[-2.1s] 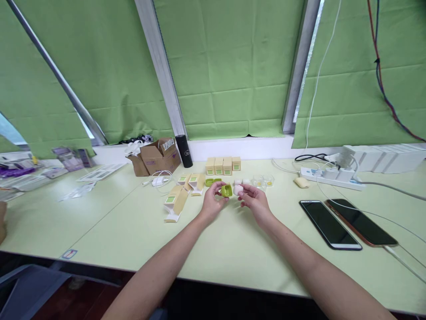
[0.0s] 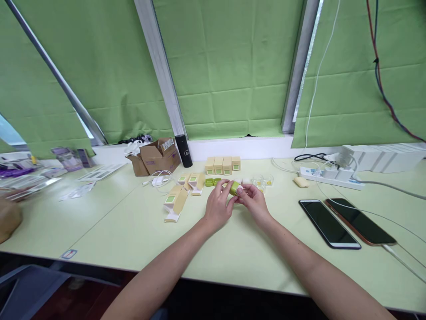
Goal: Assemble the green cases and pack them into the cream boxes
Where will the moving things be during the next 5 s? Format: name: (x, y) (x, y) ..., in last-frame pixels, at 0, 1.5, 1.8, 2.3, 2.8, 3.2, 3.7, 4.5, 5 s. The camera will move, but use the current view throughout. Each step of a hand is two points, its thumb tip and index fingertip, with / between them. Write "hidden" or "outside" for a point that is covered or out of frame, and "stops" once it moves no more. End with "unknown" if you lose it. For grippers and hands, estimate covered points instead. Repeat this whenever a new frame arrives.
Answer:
left hand: (235, 196)/(234, 181) (233, 191)/(235, 184) (233, 191)/(234, 184) (239, 195)/(237, 185) (238, 194)/(237, 186) (238, 195)/(237, 186) (238, 194)/(237, 185) (230, 189)/(229, 182) (233, 197)/(234, 183)
right hand: (238, 188)/(240, 187) (237, 198)/(229, 188) (236, 198)/(229, 188) (239, 199)/(231, 188) (238, 199)/(231, 191) (239, 199)/(231, 191) (238, 199)/(230, 188) (238, 191)/(241, 183) (242, 186)/(239, 191)

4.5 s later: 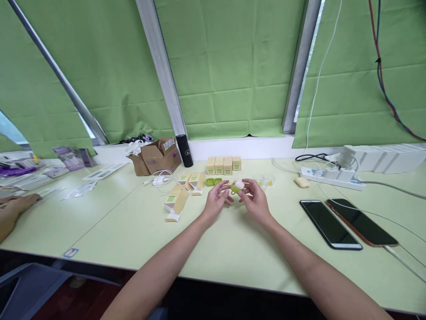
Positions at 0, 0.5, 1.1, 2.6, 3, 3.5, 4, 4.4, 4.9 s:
green case lid: (236, 188) (237, 191) (234, 190) (221, 182) (220, 181) (222, 183) (225, 184) (229, 186) (231, 187)
small white insert: (239, 184) hidden hidden (226, 184) (224, 184) (226, 185) (229, 188) (232, 190) (234, 192)
clear plastic case base: (263, 186) (263, 186) (263, 186) (254, 185) (244, 187) (239, 190) (237, 194) stops
left hand: (230, 189)/(229, 182) (234, 197)/(235, 183) (237, 196)/(232, 185) (220, 181)/(224, 186) (219, 181)/(223, 186) (221, 182)/(225, 187) (224, 184)/(227, 188) (230, 186)/(229, 191) (232, 188)/(231, 193)
right hand: (238, 191)/(242, 182) (242, 186)/(240, 190) (245, 185)/(242, 195) (255, 187)/(257, 186) (248, 188)/(248, 182) (238, 195)/(243, 183) (235, 196)/(240, 187) stops

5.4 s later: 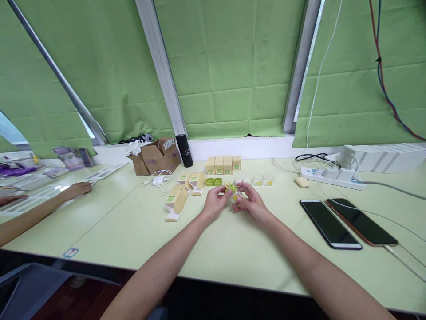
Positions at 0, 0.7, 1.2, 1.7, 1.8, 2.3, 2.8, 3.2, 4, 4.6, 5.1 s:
left hand: (233, 190)/(233, 191) (235, 192)/(234, 190) (235, 192)/(232, 187) (237, 198)/(232, 187) (238, 197)/(233, 186) (235, 196)/(230, 184) (234, 193)/(230, 183) (237, 198)/(232, 184) (231, 196)/(229, 183) (235, 202)/(235, 190) (235, 203)/(235, 192)
right hand: (236, 198)/(238, 186) (233, 200)/(235, 187) (235, 197)/(237, 187) (237, 193)/(239, 186) (238, 193)/(239, 185) (246, 187)/(242, 184) (244, 189)/(245, 182) (237, 198)/(244, 180) (245, 196)/(248, 181) stops

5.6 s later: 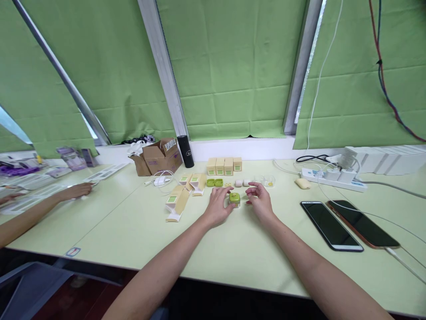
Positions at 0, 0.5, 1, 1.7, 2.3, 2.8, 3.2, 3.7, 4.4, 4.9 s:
cream box with green label: (177, 202) (177, 202) (178, 204) (210, 186) (239, 178) (241, 181) (240, 181) (237, 180) (235, 187) (227, 187)
left hand: (234, 204)/(234, 190) (201, 181)/(203, 182) (181, 195)/(175, 189) (210, 187)/(205, 179) (234, 185)/(237, 183) (230, 186)/(229, 176) (234, 188)/(232, 179) (234, 191)/(231, 179) (224, 191)/(229, 188) (233, 195)/(222, 178)
right hand: (248, 195)/(249, 185) (249, 195)/(249, 185) (248, 195)/(249, 185) (243, 194)/(241, 186) (240, 188)/(239, 180) (248, 188)/(241, 184) (247, 188)/(240, 183) (248, 193)/(248, 174) (248, 194)/(246, 187) (247, 194)/(245, 187)

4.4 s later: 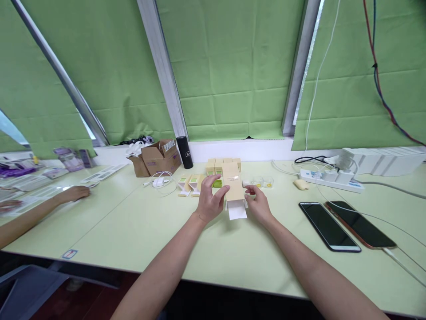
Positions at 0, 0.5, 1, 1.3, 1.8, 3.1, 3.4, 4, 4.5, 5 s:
cream box with green label: (234, 188) (226, 189) (222, 175) (228, 181) (233, 182) (234, 186) (234, 187) (236, 187) stops
left hand: (223, 193)/(228, 189) (232, 196)/(221, 179) (220, 183)/(217, 174) (223, 182)/(218, 180) (227, 184)/(221, 183) (232, 192)/(230, 184) (233, 192)/(231, 184) (234, 193)/(233, 185) (234, 194)/(233, 185) (232, 196)/(234, 179)
right hand: (247, 195)/(245, 188) (246, 195)/(244, 188) (248, 194)/(247, 182) (244, 196)/(246, 178) (241, 196)/(237, 186) (240, 197)/(238, 184) (240, 195)/(239, 184) (240, 193)/(240, 184) (241, 192)/(240, 185) (242, 190)/(242, 182)

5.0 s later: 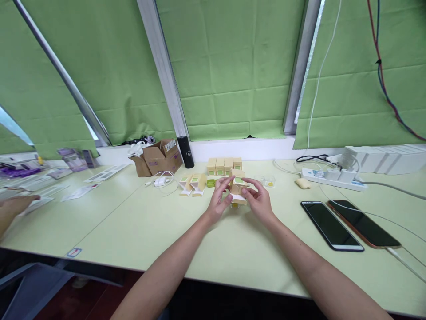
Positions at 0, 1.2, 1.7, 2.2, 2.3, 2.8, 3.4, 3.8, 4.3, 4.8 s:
cream box with green label: (238, 184) (233, 183) (232, 183) (233, 183) (233, 183) (233, 183) (233, 183) (236, 174) (223, 175) (217, 180)
left hand: (233, 195)/(234, 178) (232, 192)/(228, 181) (232, 191)/(227, 182) (233, 192)/(228, 183) (233, 191)/(228, 183) (233, 191)/(228, 183) (233, 190)/(228, 183) (232, 190)/(231, 180) (228, 187)/(222, 180) (222, 185)/(214, 181)
right hand: (243, 189)/(243, 181) (241, 194)/(237, 184) (237, 196)/(237, 184) (239, 194)/(237, 184) (239, 194)/(237, 184) (240, 193)/(237, 185) (240, 192)/(237, 184) (238, 194)/(235, 183) (233, 207)/(232, 183) (237, 205)/(231, 189)

